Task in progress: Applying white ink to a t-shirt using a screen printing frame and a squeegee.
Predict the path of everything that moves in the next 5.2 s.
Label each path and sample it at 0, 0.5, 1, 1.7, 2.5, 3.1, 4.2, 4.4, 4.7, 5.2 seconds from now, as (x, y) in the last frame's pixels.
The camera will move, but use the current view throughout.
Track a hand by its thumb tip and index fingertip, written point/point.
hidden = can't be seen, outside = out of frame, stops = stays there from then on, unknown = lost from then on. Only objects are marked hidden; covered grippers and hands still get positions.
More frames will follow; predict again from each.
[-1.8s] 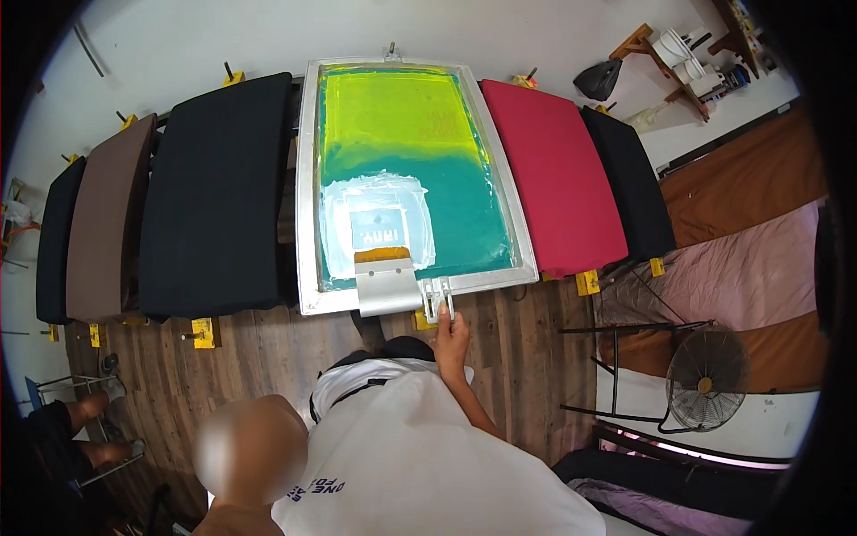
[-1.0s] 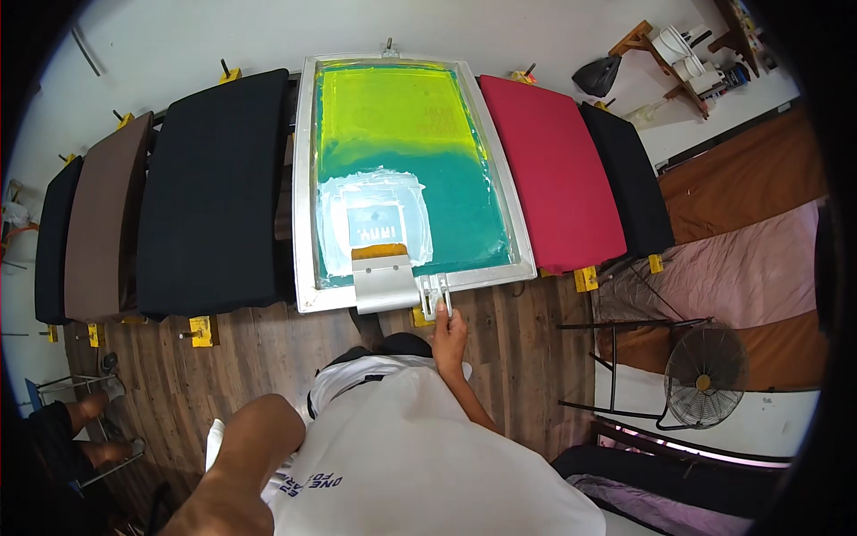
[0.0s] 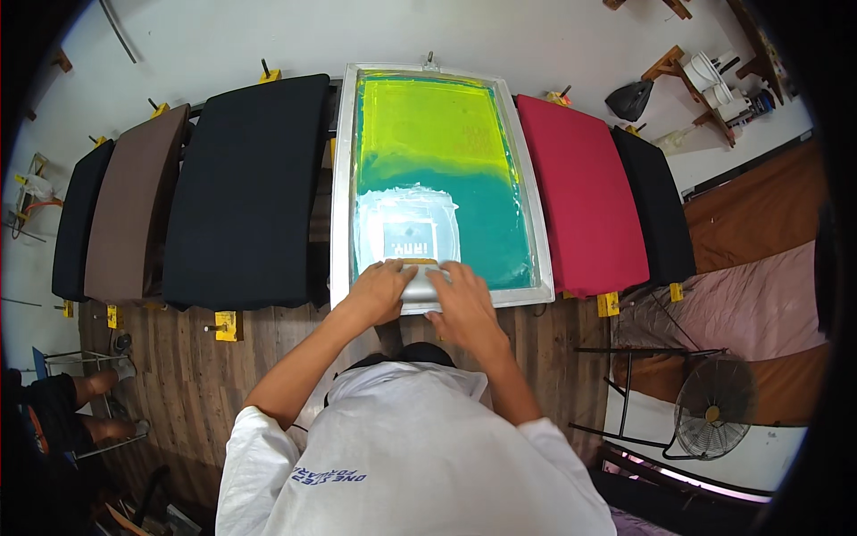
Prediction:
aluminum squeegee with orange blade: (418, 284) (415, 266) (414, 291) (413, 300) (388, 299) (416, 278) (406, 244) (409, 280) (412, 274) (413, 298)
left hand: (392, 299)/(411, 268) (392, 277)/(400, 262) (390, 304)/(411, 269) (393, 306)/(411, 276) (372, 296)/(392, 268) (391, 288)/(411, 258) (388, 250)/(404, 227) (385, 295)/(404, 260) (386, 285)/(406, 253) (389, 312)/(407, 279)
right hand: (436, 307)/(436, 280) (435, 269)/(427, 260) (433, 298)/(420, 275) (435, 300)/(420, 277) (416, 286)/(403, 273) (438, 284)/(425, 262) (430, 244)/(416, 227) (431, 285)/(418, 263) (433, 277)/(418, 256) (434, 308)/(418, 280)

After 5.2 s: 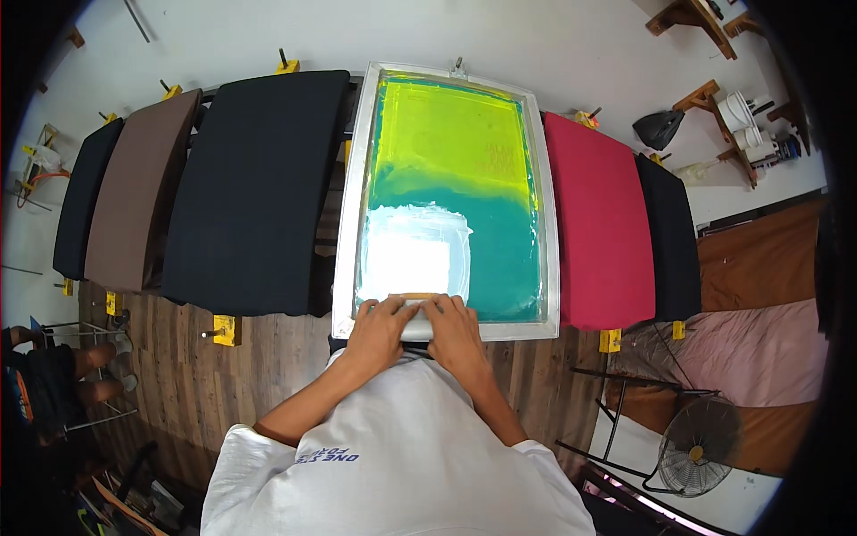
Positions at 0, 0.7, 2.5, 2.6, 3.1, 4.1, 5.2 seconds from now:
aluminum squeegee with orange blade: (418, 318) (422, 314) (412, 294) (414, 278) (411, 299) (419, 319) (418, 307)
left hand: (393, 333)/(414, 302) (399, 324)/(419, 303) (388, 307)/(412, 275) (388, 295)/(412, 264) (387, 309)/(408, 281) (392, 327)/(409, 305) (394, 318)/(413, 288)
right hand: (438, 334)/(425, 304) (441, 330)/(427, 300) (434, 303)/(422, 276) (436, 291)/(423, 265) (433, 306)/(419, 284) (437, 323)/(428, 303) (440, 313)/(428, 292)

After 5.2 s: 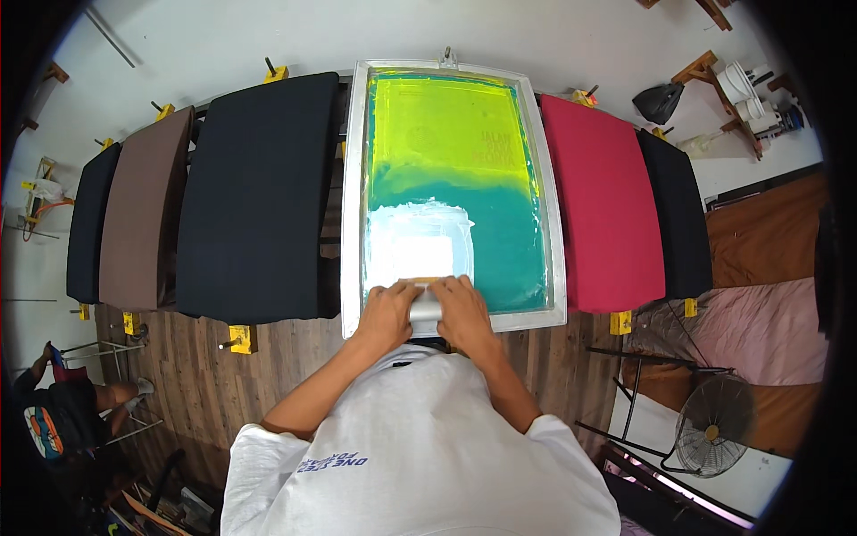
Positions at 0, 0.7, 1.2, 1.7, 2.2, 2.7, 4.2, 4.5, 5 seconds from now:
aluminum squeegee with orange blade: (424, 303) (420, 306) (418, 224) (424, 261) (429, 299) (432, 268) (427, 231) (429, 251) (429, 277)
left hand: (401, 315)/(418, 284) (400, 314)/(415, 290) (396, 231)/(411, 217) (405, 269)/(417, 249) (409, 307)/(418, 289) (409, 278)/(412, 263) (403, 236)/(416, 224) (405, 259)/(417, 245) (408, 290)/(419, 273)
right hand: (446, 307)/(433, 288) (443, 309)/(428, 291) (439, 236)/(430, 223) (442, 269)/(434, 252) (448, 309)/(438, 288) (452, 274)/(442, 261) (445, 241)/(436, 228) (448, 263)/(438, 248) (447, 295)/(436, 275)

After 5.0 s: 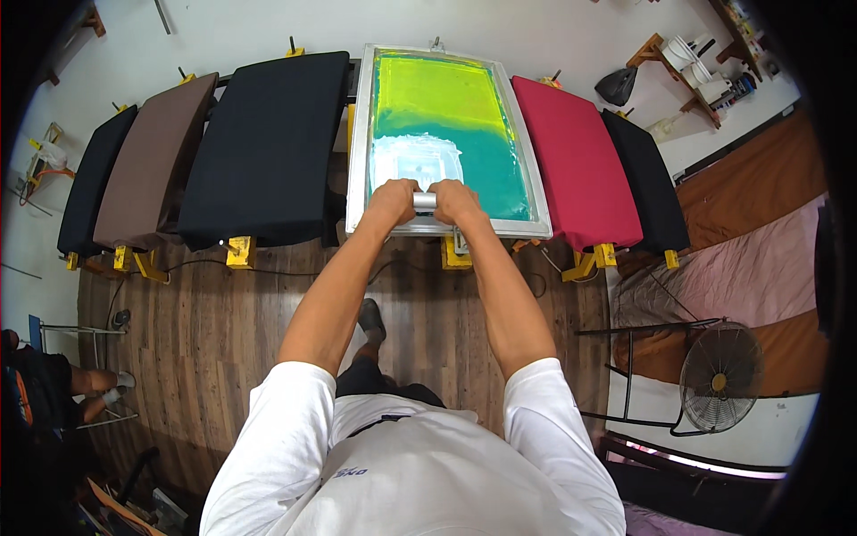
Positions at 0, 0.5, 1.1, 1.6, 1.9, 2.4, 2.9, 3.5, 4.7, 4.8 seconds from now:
aluminum squeegee with orange blade: (424, 202) (424, 216) (426, 228) (425, 224) (423, 225) (419, 228) (419, 228) (422, 224) (221, 213) (221, 214)
aluminum screen printing frame with green mesh: (442, 133) (442, 133) (442, 133) (442, 133) (442, 131) (440, 138) (440, 137) (442, 133) (276, 126) (277, 125)
left hand: (406, 209)/(416, 196) (412, 242)/(417, 208) (416, 260)/(420, 216) (419, 252)/(409, 207) (361, 206)/(342, 200) (346, 199)/(343, 227) (346, 195)/(341, 222) (347, 191)/(347, 222) (177, 188)/(191, 206) (176, 188)/(190, 207)
right hand: (442, 213)/(431, 198) (432, 266)/(408, 217) (393, 239)/(263, 140) (546, 204)/(543, 190) (552, 224)/(562, 227) (539, 211)/(540, 228) (541, 206)/(540, 226) (553, 206)/(544, 230) (389, 180)/(389, 205) (387, 183)/(389, 208)

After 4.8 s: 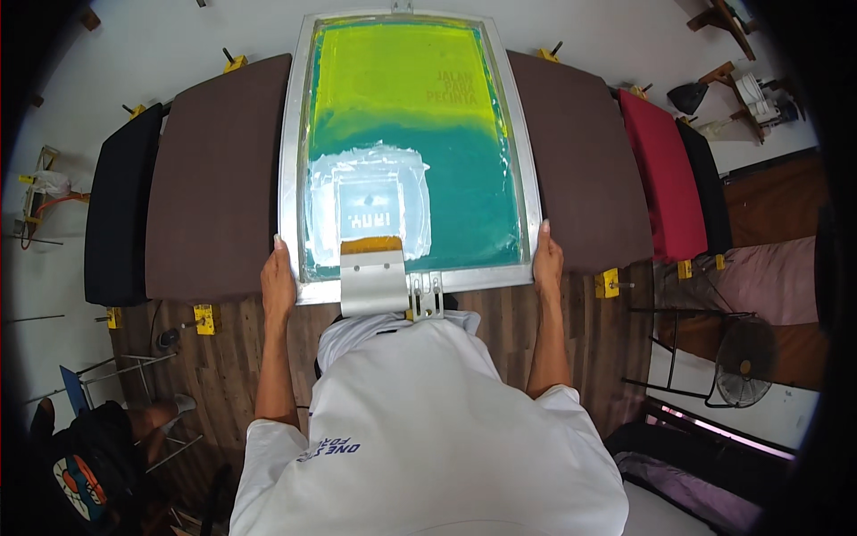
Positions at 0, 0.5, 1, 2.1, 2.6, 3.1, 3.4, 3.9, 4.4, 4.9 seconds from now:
aluminum squeegee with orange blade: (372, 276) (375, 279) (374, 276) (367, 269) (367, 242) (368, 277) (366, 225) (340, 206) (347, 278) (383, 215)
left hand: (278, 239)/(291, 251) (285, 246)/(297, 258) (287, 244)/(300, 257) (351, 298)/(362, 252) (352, 251)/(364, 244) (350, 290)/(372, 261) (351, 238)/(370, 214) (330, 219)/(344, 202) (330, 289)/(346, 263) (368, 224)/(384, 208)
right hand: (545, 222)/(532, 238) (539, 230)/(527, 242) (535, 227)/(525, 244) (392, 291)/(378, 263) (399, 244)/(386, 236) (397, 283)/(380, 264) (397, 235)/(383, 216) (369, 213)/(358, 199) (377, 277)/(362, 263) (412, 221)/(402, 207)

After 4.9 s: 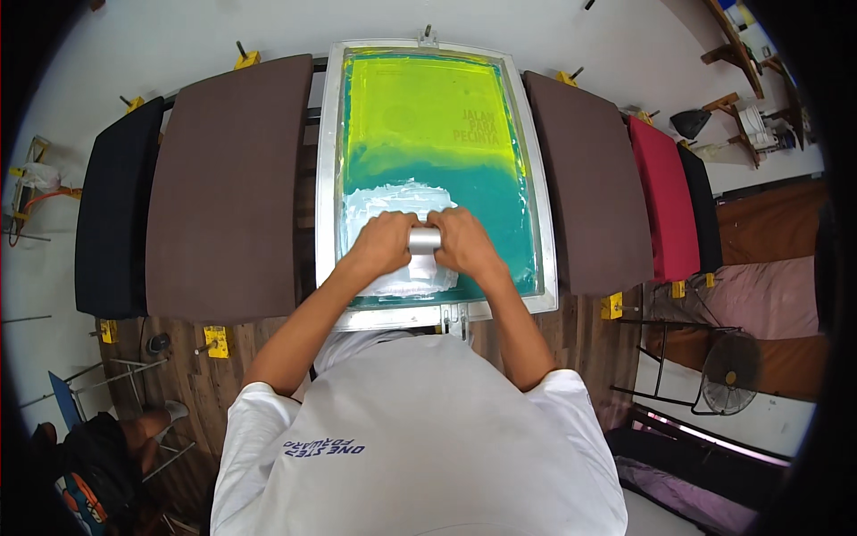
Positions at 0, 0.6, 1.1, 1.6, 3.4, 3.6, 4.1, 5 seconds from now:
aluminum squeegee with orange blade: (424, 243) (405, 240) (408, 272) (407, 309) (401, 281) (403, 302) (404, 299) (406, 275)
left hand: (401, 247)/(417, 231) (386, 254)/(401, 241) (384, 279)/(397, 263) (382, 325)/(401, 295) (374, 289)/(393, 264) (378, 307)/(396, 281) (378, 318)/(398, 283) (380, 283)/(401, 259)
right hand: (445, 246)/(436, 231) (427, 250)/(416, 235) (428, 276)/(416, 259) (429, 318)/(412, 295) (421, 285)/(405, 261) (426, 303)/(408, 281) (427, 310)/(410, 287) (428, 279)/(412, 260)

